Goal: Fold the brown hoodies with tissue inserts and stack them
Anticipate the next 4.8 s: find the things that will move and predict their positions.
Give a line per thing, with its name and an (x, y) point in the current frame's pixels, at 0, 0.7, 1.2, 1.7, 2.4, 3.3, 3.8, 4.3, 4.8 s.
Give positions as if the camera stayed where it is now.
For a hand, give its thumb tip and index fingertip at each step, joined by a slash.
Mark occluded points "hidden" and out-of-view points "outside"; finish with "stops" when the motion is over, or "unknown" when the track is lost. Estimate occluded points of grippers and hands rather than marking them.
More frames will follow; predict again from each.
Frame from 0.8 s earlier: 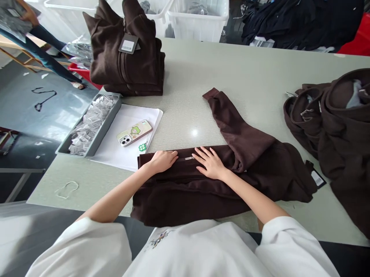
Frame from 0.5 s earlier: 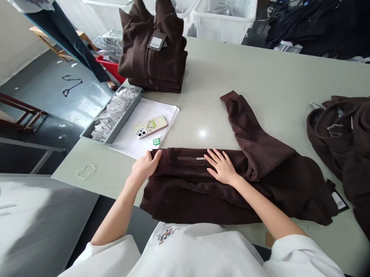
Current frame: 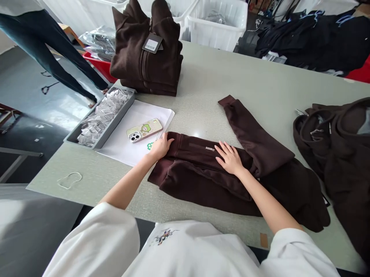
brown zip-up hoodie: (238, 178) (233, 175) (231, 174) (236, 179) (234, 179) (239, 182) (229, 180) (225, 178) (225, 181)
left hand: (173, 138)/(168, 135) (153, 153)/(154, 155) (167, 162)/(161, 168) (164, 162)/(158, 166) (186, 159)/(188, 158) (235, 161)/(238, 153) (228, 141)/(226, 137) (197, 148)/(195, 144) (186, 148)/(183, 142)
right hand: (218, 157)/(216, 146) (174, 151)/(169, 144) (175, 151)/(169, 144) (175, 152)/(171, 144) (232, 166)/(232, 164) (249, 140)/(245, 137) (267, 176)/(255, 173) (283, 157)/(280, 153) (284, 181)/(282, 175)

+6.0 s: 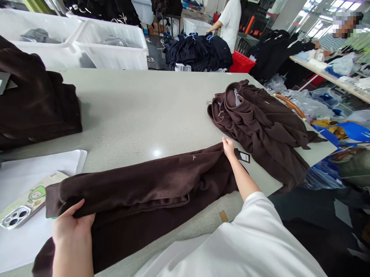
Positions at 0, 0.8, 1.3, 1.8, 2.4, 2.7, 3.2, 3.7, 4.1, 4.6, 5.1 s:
brown zip-up hoodie: (159, 199) (169, 191) (171, 191) (174, 190) (171, 189) (172, 190) (171, 191) (171, 190) stops
left hand: (90, 199)/(76, 189) (49, 200)/(48, 202) (70, 197)/(67, 197) (73, 187)/(67, 193) (64, 187)/(61, 199) (69, 192)/(59, 199) (133, 180)/(131, 178) (139, 199)/(132, 204) (140, 190)/(132, 197) (171, 195)/(171, 192) (170, 187)/(167, 188)
right hand: (223, 137)/(222, 144) (201, 158)/(203, 158) (195, 154)/(194, 151) (188, 173)/(180, 174) (183, 169)/(183, 169) (181, 167)/(182, 168) (181, 165)/(183, 163) (168, 196)/(172, 192) (182, 175)/(172, 169) (177, 163)/(177, 162) (174, 187)/(177, 185)

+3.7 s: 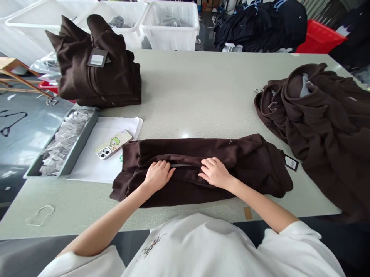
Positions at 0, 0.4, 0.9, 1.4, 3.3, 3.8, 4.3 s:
brown zip-up hoodie: (202, 169) (203, 168) (204, 168) (202, 168) hidden (155, 165) (194, 166)
left hand: (176, 168)/(169, 170) (177, 161)/(169, 165) (203, 173)/(203, 171) (202, 167)/(198, 167) unknown
right hand: (200, 173)/(203, 171) (214, 160)/(206, 151) (211, 148)/(211, 147) (205, 168)/(208, 167) unknown

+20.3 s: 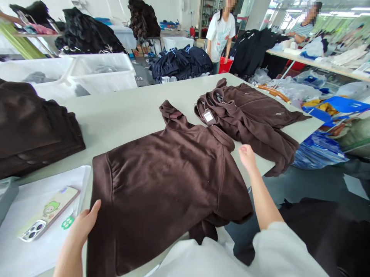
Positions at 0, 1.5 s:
right hand: (238, 149)/(239, 148) (239, 191)/(237, 193)

